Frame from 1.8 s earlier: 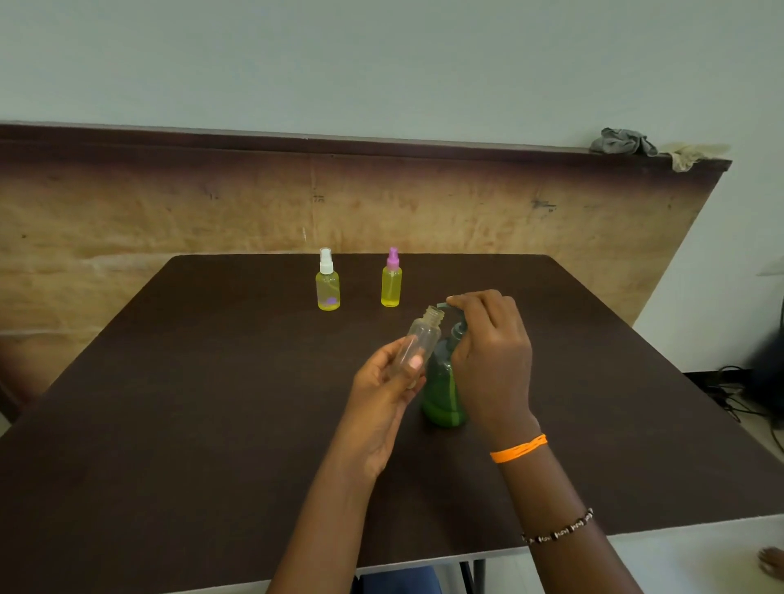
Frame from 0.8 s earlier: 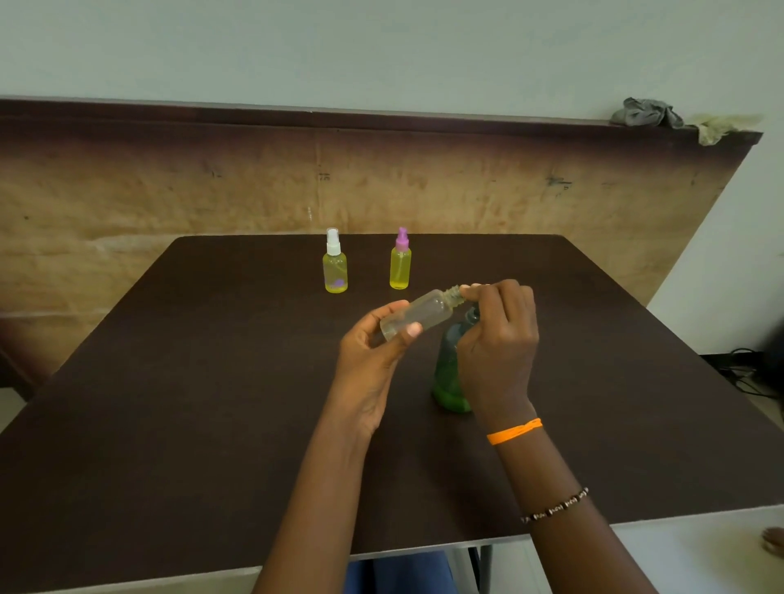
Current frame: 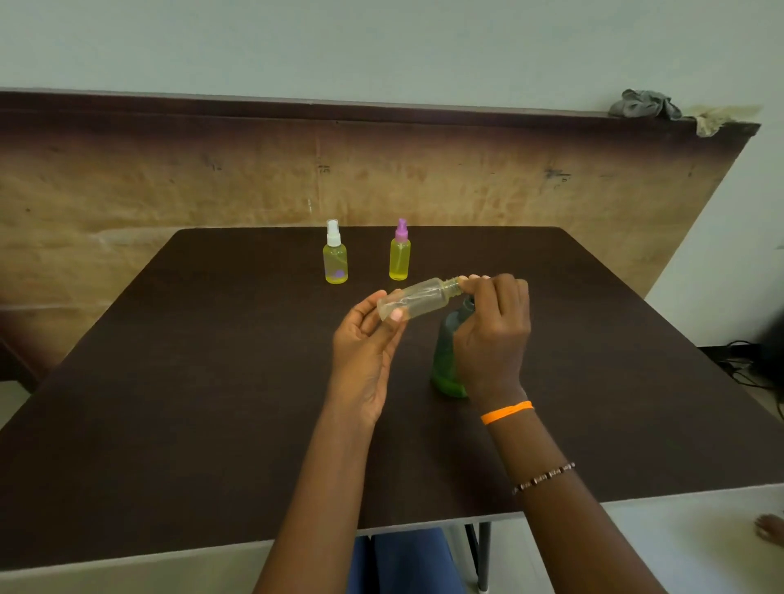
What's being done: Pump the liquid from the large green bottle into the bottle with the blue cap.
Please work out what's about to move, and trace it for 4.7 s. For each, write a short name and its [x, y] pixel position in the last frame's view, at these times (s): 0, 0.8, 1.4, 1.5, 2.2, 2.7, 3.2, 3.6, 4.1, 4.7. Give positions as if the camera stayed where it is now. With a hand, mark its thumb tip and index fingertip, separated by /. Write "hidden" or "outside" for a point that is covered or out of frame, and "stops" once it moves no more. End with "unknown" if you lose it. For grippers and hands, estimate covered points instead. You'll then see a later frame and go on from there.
right hand: [495, 277]/[468, 284] [493, 272]/[471, 274] [493, 283]/[472, 276] [489, 287]/[471, 283] [469, 295]/[466, 283] [471, 301]/[465, 279] [475, 296]/[469, 280] [475, 299]/[470, 289] [477, 303]/[471, 287] [486, 294]/[470, 283]

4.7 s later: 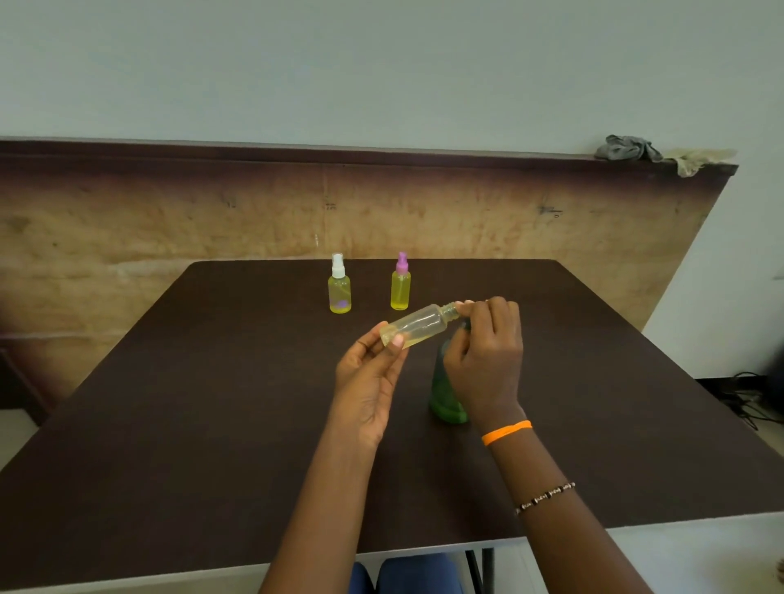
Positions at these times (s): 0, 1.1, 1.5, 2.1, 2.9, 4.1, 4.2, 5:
right hand: [478, 323]/[463, 313] [476, 307]/[460, 307] [483, 316]/[462, 310] [483, 307]/[465, 308] [485, 319]/[462, 316] [457, 325]/[459, 313] [461, 315]/[462, 313] [469, 327]/[459, 311]

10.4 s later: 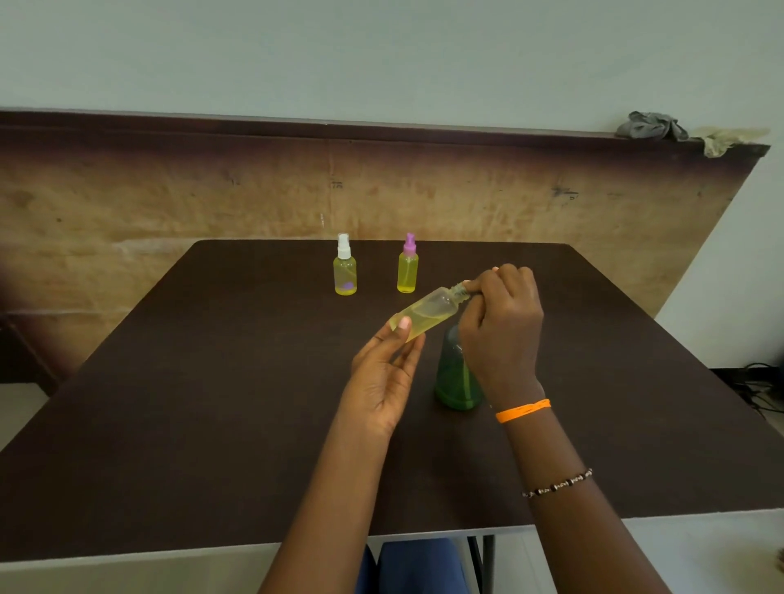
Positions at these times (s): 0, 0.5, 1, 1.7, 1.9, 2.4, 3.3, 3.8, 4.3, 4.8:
right hand: [494, 291]/[473, 292] [494, 291]/[474, 289] [492, 291]/[473, 290] [493, 299]/[472, 298] [490, 303]/[471, 296] [474, 311]/[469, 298] [484, 311]/[470, 289] [479, 312]/[472, 291] [479, 309]/[472, 293] [489, 304]/[473, 292]

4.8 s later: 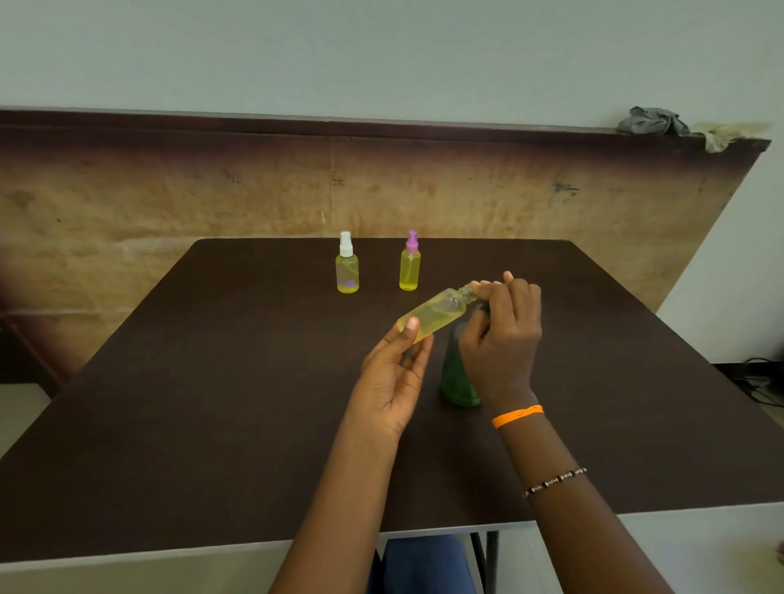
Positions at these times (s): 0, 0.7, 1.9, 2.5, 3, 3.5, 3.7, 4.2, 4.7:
right hand: [496, 301]/[479, 289] [499, 297]/[477, 290] [502, 292]/[482, 289] [503, 286]/[485, 289] [502, 288]/[484, 291] [504, 286]/[484, 291] [507, 292]/[485, 294] [509, 295]/[484, 290] [505, 289]/[483, 289]

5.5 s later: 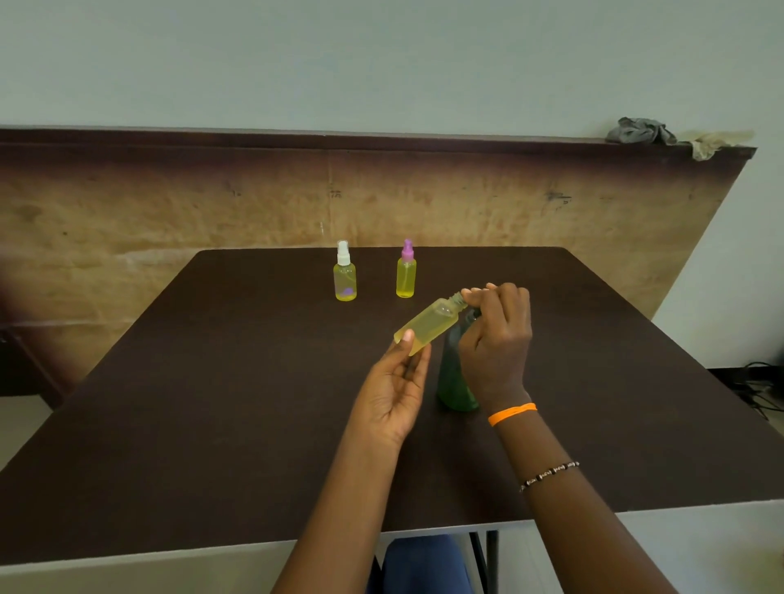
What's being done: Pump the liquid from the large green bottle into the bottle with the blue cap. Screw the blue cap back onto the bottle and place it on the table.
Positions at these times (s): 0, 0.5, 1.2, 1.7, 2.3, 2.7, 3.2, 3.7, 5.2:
left hand: [416, 335]/[417, 332] [416, 333]/[416, 328] [418, 334]/[423, 332] [421, 334]/[426, 332] [422, 336]/[429, 335] [422, 337]/[428, 336] [419, 339]/[426, 337] [423, 338]/[429, 339] [417, 348]/[434, 344]
right hand: [495, 303]/[472, 295] [497, 304]/[472, 293] [495, 302]/[474, 292] [493, 292]/[473, 294] [492, 295]/[474, 296] [489, 294]/[471, 296] [490, 297]/[471, 298] [489, 306]/[471, 294] [528, 323]/[534, 304]

